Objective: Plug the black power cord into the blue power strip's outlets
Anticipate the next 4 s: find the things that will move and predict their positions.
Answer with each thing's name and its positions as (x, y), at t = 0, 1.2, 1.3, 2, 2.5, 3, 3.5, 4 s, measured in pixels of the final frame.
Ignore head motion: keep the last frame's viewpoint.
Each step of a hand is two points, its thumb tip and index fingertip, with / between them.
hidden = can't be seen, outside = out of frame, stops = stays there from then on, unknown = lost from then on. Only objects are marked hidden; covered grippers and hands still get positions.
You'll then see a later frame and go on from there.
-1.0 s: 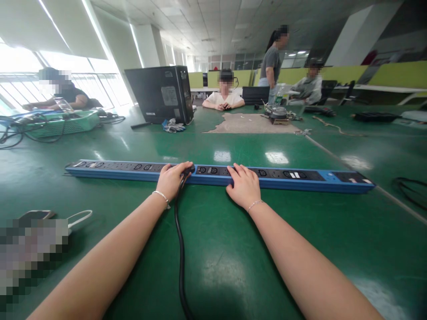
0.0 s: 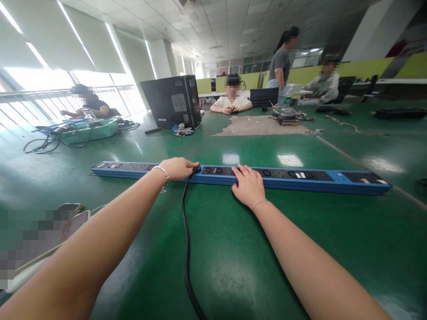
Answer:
black power cord: (187, 238) (139, 236) (141, 240) (147, 238) (149, 243) (150, 244) (150, 246) (151, 254)
left hand: (192, 171)/(196, 166) (150, 155)/(150, 155) (157, 163)/(158, 162) (163, 162)/(162, 161) (168, 165)/(165, 163) stops

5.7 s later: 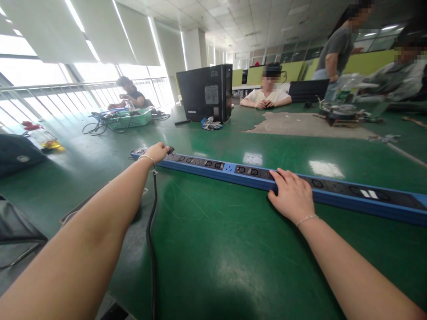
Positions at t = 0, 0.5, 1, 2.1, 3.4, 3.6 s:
black power cord: (148, 228) (134, 222) (141, 221) (150, 221) (146, 207) (161, 215)
left hand: (169, 148)/(166, 152) (150, 147)/(145, 151) (159, 149)/(154, 151) (161, 152)/(157, 153) (165, 140)/(162, 143) (186, 150)/(182, 160)
right hand: (273, 189)/(271, 173) (273, 189)/(272, 173) (273, 189)/(273, 173) (219, 179)/(219, 166) stops

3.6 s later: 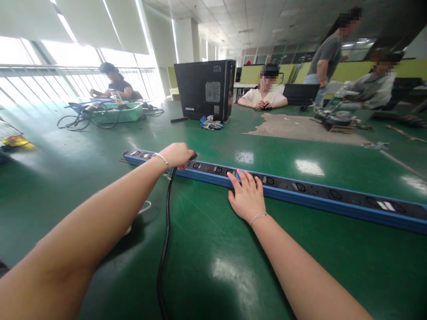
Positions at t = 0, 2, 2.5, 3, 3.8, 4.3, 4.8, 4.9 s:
black power cord: (167, 231) (169, 249) (170, 244) (182, 241) (193, 244) (199, 246) stops
left hand: (193, 154)/(189, 165) (208, 167)/(202, 163) (210, 166)/(202, 164) (229, 151)/(219, 160) unknown
right hand: (232, 190)/(229, 174) (253, 192)/(257, 174) (256, 196)/(257, 178) stops

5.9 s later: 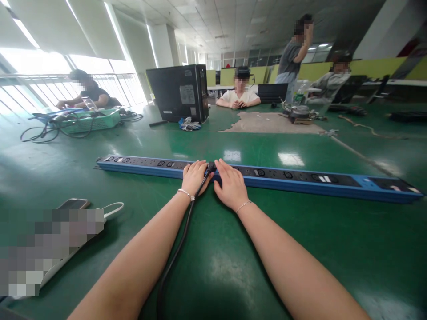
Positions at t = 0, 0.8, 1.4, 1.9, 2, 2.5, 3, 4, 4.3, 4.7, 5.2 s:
black power cord: (184, 235) (187, 232) (205, 225) (260, 236) (258, 236) (261, 237) (257, 237) (229, 240) (229, 240) (227, 240) (225, 240)
right hand: (216, 181)/(215, 162) (209, 170)/(208, 161) (225, 158)/(227, 153) (252, 165)/(250, 162) (251, 164)/(249, 161) (250, 164)/(248, 160) (251, 164)/(249, 161) (246, 171)/(245, 163) stops

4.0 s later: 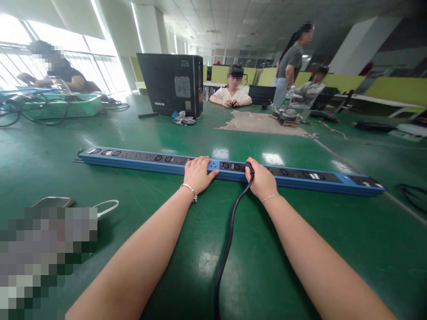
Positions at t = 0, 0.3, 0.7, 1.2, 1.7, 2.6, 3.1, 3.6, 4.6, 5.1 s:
black power cord: (230, 235) (231, 235) (229, 234) (227, 235) (244, 227) (317, 239) (318, 240) (316, 246) (325, 246) (351, 249)
right hand: (247, 168)/(245, 160) (247, 168)/(245, 160) (247, 168)/(244, 162) (246, 168)/(245, 160) (264, 158)/(267, 153) (301, 167)/(300, 165) (297, 170)/(295, 167) (296, 173)/(297, 167) (314, 168)/(313, 164) (351, 177)/(349, 175)

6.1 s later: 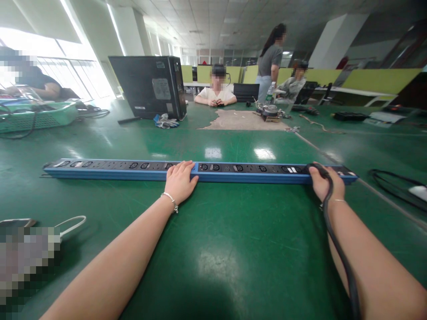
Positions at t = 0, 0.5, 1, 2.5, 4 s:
black power cord: (332, 235) (333, 232) (349, 232) (340, 231) (328, 222)
right hand: (312, 169)/(312, 164) (322, 165)/(320, 162) (333, 167)/(333, 165) (321, 165)/(322, 165) (314, 170)/(313, 167)

